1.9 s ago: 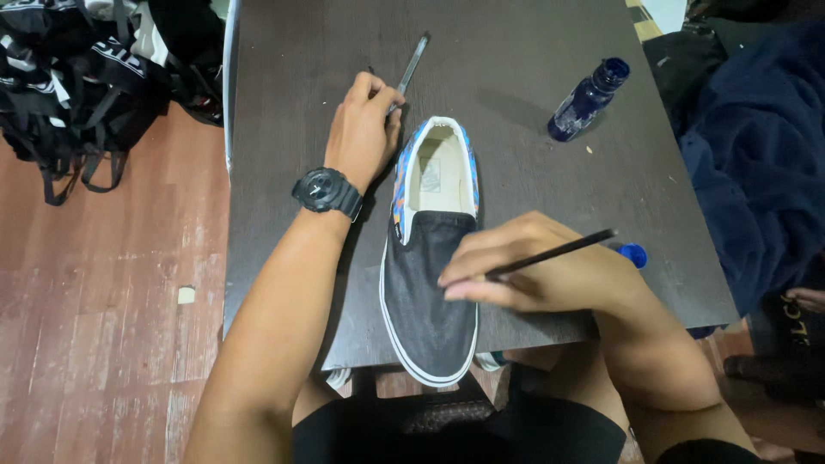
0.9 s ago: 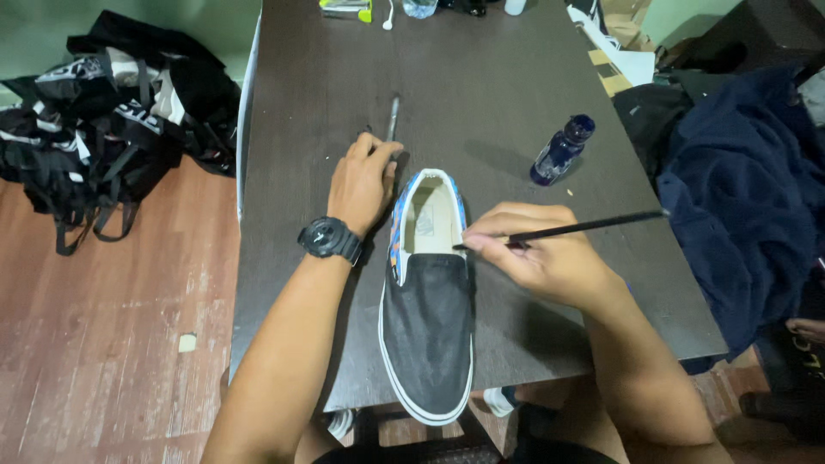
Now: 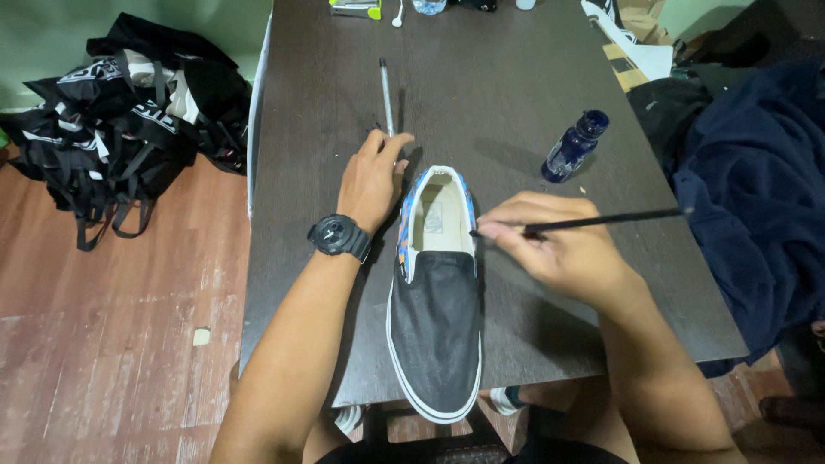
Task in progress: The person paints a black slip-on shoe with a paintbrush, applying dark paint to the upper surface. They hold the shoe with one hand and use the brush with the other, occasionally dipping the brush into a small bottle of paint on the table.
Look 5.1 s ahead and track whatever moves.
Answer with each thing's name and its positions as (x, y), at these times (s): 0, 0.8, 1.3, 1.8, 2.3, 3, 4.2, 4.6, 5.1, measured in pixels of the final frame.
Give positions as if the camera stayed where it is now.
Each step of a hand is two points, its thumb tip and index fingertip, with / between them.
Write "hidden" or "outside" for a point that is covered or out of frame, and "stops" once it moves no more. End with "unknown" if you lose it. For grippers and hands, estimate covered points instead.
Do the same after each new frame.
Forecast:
black paintbrush: (580, 223) (543, 273) (518, 277) (549, 279) (522, 290) (524, 285) (557, 262) (565, 257) (538, 273)
left hand: (402, 164)/(410, 140) (403, 163)/(411, 153) (403, 162)/(410, 157) stops
right hand: (486, 227)/(480, 228) (457, 299)/(444, 298) (445, 300)/(436, 301) (461, 279)/(444, 282) (449, 315)/(429, 320) (452, 314)/(436, 318) (472, 272)/(450, 273) (474, 264)/(457, 265) (459, 310)/(442, 312)

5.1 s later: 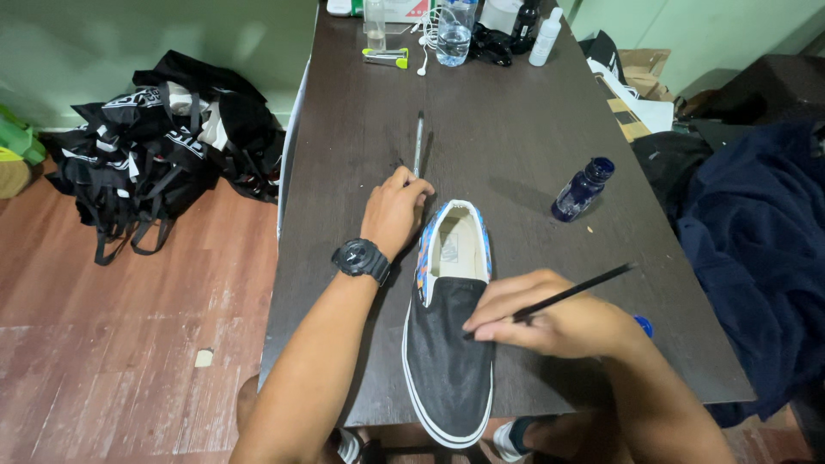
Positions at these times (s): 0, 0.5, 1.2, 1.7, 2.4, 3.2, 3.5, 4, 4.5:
black paintbrush: (550, 300) (558, 293) (559, 296) (589, 271) (574, 277) (595, 278) (595, 281) (553, 293) (575, 286)
right hand: (477, 332)/(461, 333) (481, 304)/(466, 303) (482, 304)/(468, 303) (498, 282)/(485, 286) (491, 288)/(478, 291) (500, 281)/(483, 285) (499, 280)/(482, 285) (481, 317)/(466, 318) (492, 296)/(480, 298)

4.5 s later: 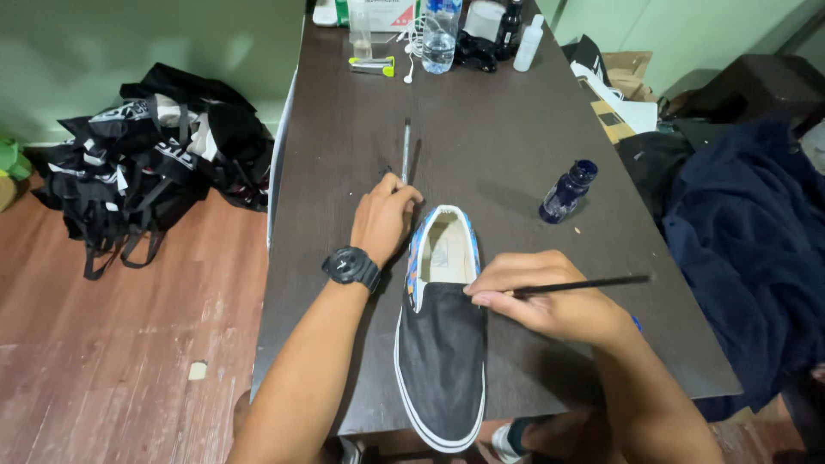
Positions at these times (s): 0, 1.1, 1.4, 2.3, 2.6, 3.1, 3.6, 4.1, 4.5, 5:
black paintbrush: (559, 286) (568, 285) (574, 288) (546, 307) (551, 304) (564, 284) (574, 286) (551, 293) (557, 289) (576, 294)
right hand: (479, 298)/(468, 301) (485, 301)/(464, 302) (487, 293)/(467, 292) (472, 325)/(456, 330) (474, 337)/(458, 342) (481, 295)/(467, 296) (484, 311)/(471, 312) (475, 308)/(457, 306) (478, 301)/(459, 299) (483, 314)/(465, 316)

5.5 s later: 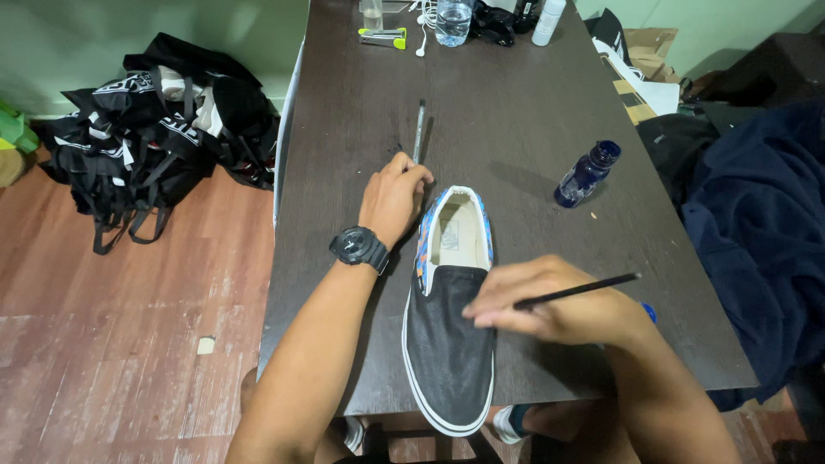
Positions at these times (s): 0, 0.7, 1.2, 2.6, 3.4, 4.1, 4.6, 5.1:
black paintbrush: (554, 295) (554, 297) (568, 280) (547, 296) (553, 292) (545, 299) (578, 277) (558, 301)
right hand: (476, 320)/(457, 322) (481, 328)/(461, 332) (488, 293)/(473, 293) (479, 327)/(458, 326) (482, 314)/(461, 316) (479, 331)/(455, 330) (494, 289)/(472, 284) (484, 346)/(463, 347)

